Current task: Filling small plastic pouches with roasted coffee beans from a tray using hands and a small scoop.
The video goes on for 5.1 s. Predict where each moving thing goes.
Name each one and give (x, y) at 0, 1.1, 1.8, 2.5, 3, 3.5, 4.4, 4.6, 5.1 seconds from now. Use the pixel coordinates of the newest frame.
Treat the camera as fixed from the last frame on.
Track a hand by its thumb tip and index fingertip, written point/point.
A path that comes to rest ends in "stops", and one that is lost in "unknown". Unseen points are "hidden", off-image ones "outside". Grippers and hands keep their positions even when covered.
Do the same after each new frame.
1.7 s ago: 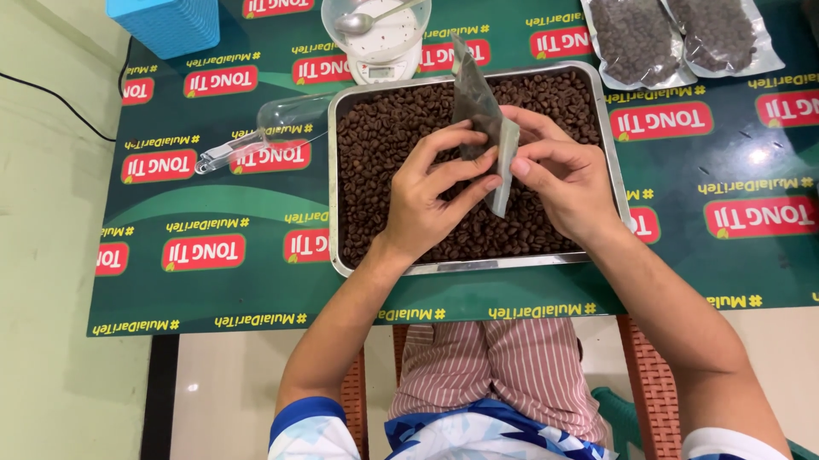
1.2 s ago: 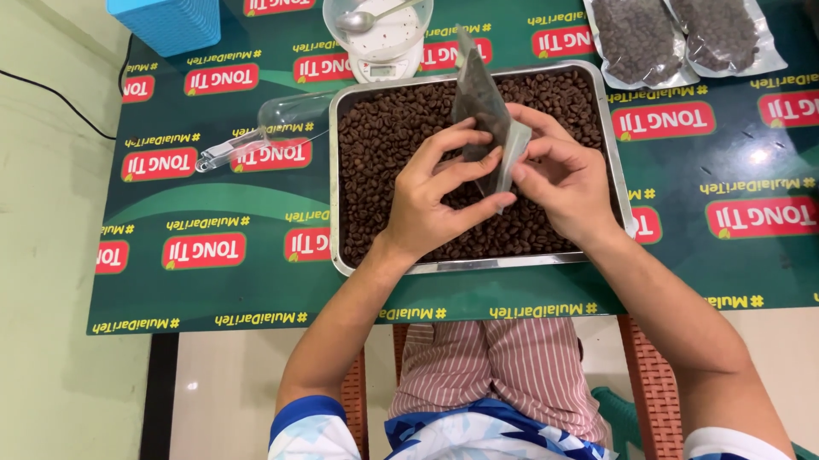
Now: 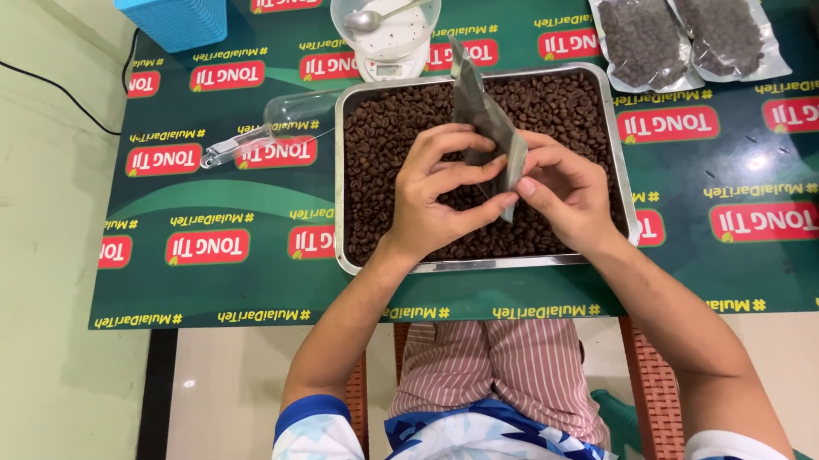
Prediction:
clear and silver zip pouch: (486, 128) (482, 127) (482, 154) (494, 344) (522, 356) (530, 324) (493, 128) (486, 116) (517, 122)
left hand: (512, 196)/(506, 163) (496, 195)/(479, 193) (503, 225)/(504, 219) (514, 378)/(485, 396) (486, 359)/(470, 376) (568, 349)/(502, 236) (524, 172)/(500, 61) (510, 167)/(502, 54) (524, 171)/(541, 60)
right hand: (522, 179)/(519, 173) (507, 185)/(504, 180) (513, 217)/(513, 214) (529, 389)/(540, 389) (576, 330)/(586, 342) (555, 327)/(563, 317) outside outside outside

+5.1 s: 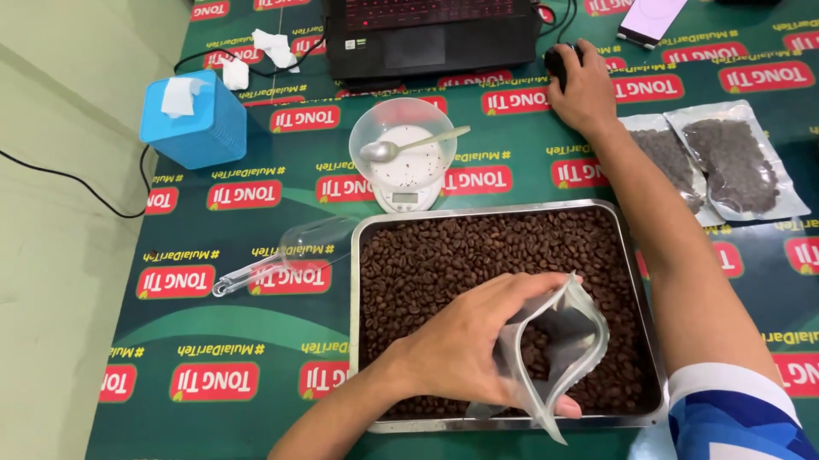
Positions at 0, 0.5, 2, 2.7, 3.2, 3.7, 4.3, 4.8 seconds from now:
clear and silver zip pouch: (550, 350) (547, 349) (559, 345) (561, 345) (561, 345) (560, 345) (556, 333) (489, 312)
black computer mouse: (563, 64) (558, 68) (556, 65) (556, 68) (556, 64) (558, 59) (556, 55) (571, 80)
left hand: (561, 417)/(571, 278) (562, 417)/(570, 277) (557, 430)/(568, 276) (555, 431)/(569, 275) (555, 431)/(569, 276) (552, 430)/(568, 275) (559, 422)/(556, 265) (549, 339)/(463, 249)
right hand: (552, 76)/(559, 48) (548, 80)/(554, 53) (549, 78)/(557, 50) (548, 79)/(557, 52) (548, 77)/(556, 43) (543, 72)/(558, 44) (541, 66)/(557, 24) (596, 373)/(546, 247)

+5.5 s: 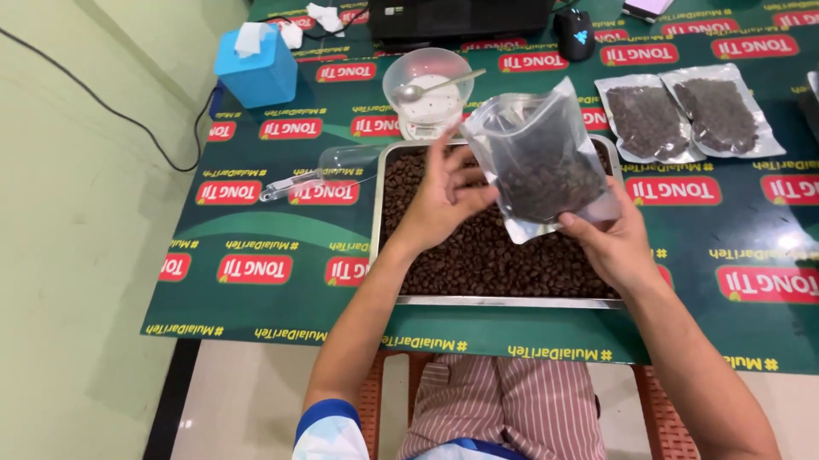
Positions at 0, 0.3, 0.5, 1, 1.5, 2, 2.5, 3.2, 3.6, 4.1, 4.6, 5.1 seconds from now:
clear and silver zip pouch: (537, 162) (515, 179) (514, 186) (503, 181) (515, 187) (533, 212) (528, 209) (529, 208) (518, 194) (493, 168) (496, 166) (521, 185)
left hand: (498, 201)/(464, 131) (502, 219)/(502, 173) (508, 238)/(504, 175) (510, 223)/(491, 188) (514, 221)/(499, 194) (512, 238)/(506, 194) (509, 235)/(500, 188) (509, 234)/(502, 189) (509, 226)/(498, 195) (498, 210)/(460, 154) (488, 206)/(476, 161) (475, 188)/(461, 171)
right hand: (557, 218)/(579, 177) (539, 233)/(551, 199) (534, 245)/(543, 212) (578, 55)/(587, 24) (558, 47)/(573, 15) (555, 48)/(571, 17) (558, 49)/(575, 17) (557, 46)/(570, 16) (553, 39)/(573, 2) (552, 135)/(540, 112) (545, 217)/(543, 192) (574, 212)/(555, 183)

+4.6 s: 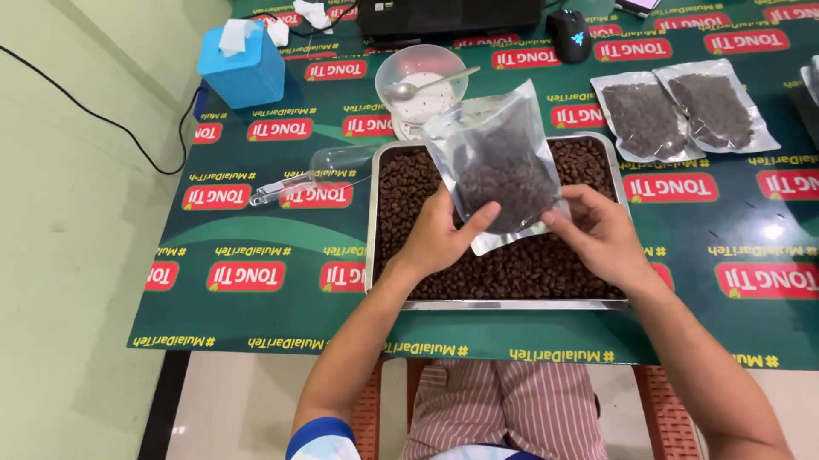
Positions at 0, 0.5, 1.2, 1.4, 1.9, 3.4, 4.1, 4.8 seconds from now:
clear and silver zip pouch: (498, 169) (525, 188) (570, 157) (569, 155) (573, 163) (579, 159) stops
left hand: (492, 211)/(478, 164) (479, 193)/(463, 174) (510, 221)/(521, 182) (515, 228)/(515, 175) (501, 210)/(504, 189) (511, 223)/(516, 178) stops
right hand: (548, 220)/(545, 194) (579, 214)/(558, 185) (622, 178)/(603, 159) (603, 184)/(587, 164) (609, 179)/(595, 171) (614, 177)/(612, 157) (617, 178)/(620, 154) (624, 177)/(622, 173)

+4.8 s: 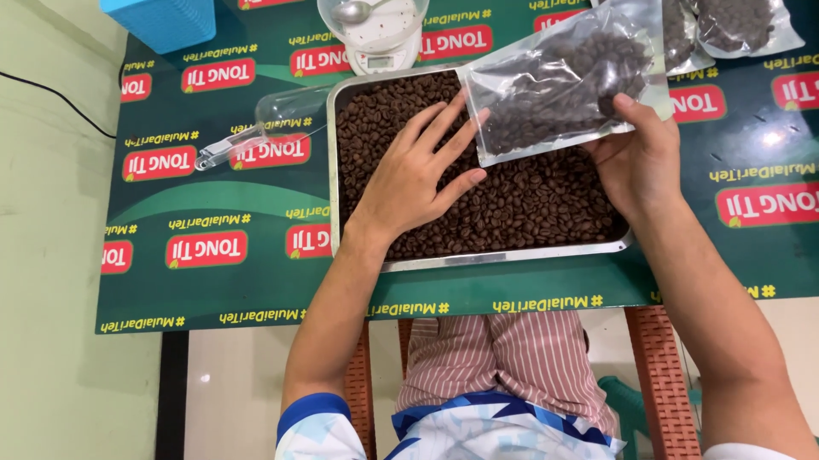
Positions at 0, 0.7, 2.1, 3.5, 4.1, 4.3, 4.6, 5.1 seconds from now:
clear and silver zip pouch: (566, 80) (573, 83) (604, 86) (582, 77) (552, 87) (550, 85) (550, 83) (549, 66)
left hand: (485, 173)/(487, 115) (481, 168)/(488, 118) (477, 164)/(479, 134) (462, 145)/(459, 119) (473, 161)/(461, 110) (473, 161)/(463, 117) (477, 161)/(464, 107) (476, 167)/(462, 105)
right hand: (613, 99)/(612, 94) (610, 98)/(623, 95) (643, 84)/(659, 66) (582, 119)/(618, 73) (562, 143)/(573, 142) (568, 135)/(567, 137) (571, 129)/(570, 130) (574, 108)/(573, 99)

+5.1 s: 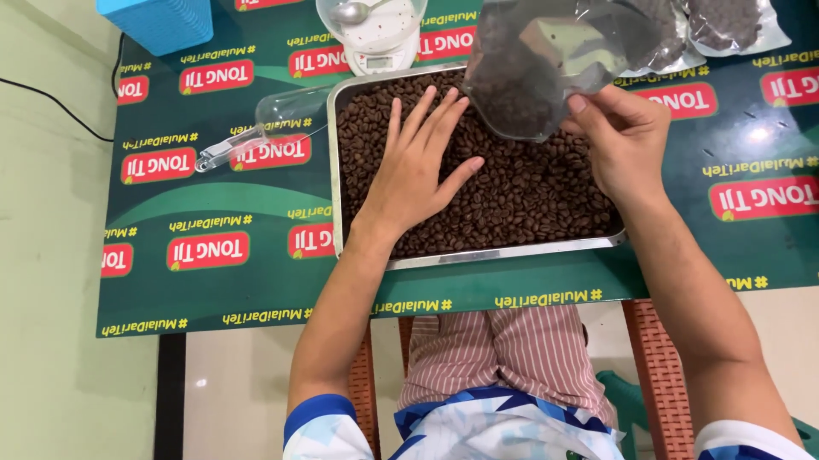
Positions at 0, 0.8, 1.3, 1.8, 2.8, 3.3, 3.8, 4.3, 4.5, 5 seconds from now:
clear and silver zip pouch: (550, 61) (545, 40) (571, 67) (498, 91) (500, 116) (476, 125) (501, 180) (504, 191) (501, 196) (507, 211)
left hand: (480, 161)/(466, 100) (462, 138)/(433, 104) (467, 138)/(455, 104) (449, 144)/(454, 135) (449, 142)/(420, 98) (432, 120)/(425, 91) (460, 142)/(465, 128) (458, 138)/(459, 150) (456, 136)/(454, 153) (466, 145)/(454, 165)
right hand: (575, 102)/(574, 93) (624, 31)/(641, 15) (628, 50)/(641, 39) (573, 100)/(558, 75) (551, 137)/(559, 106) (520, 184)/(518, 173) (537, 143)/(537, 143) (550, 135)/(551, 141) (538, 134)/(536, 134) (546, 140)/(550, 148)

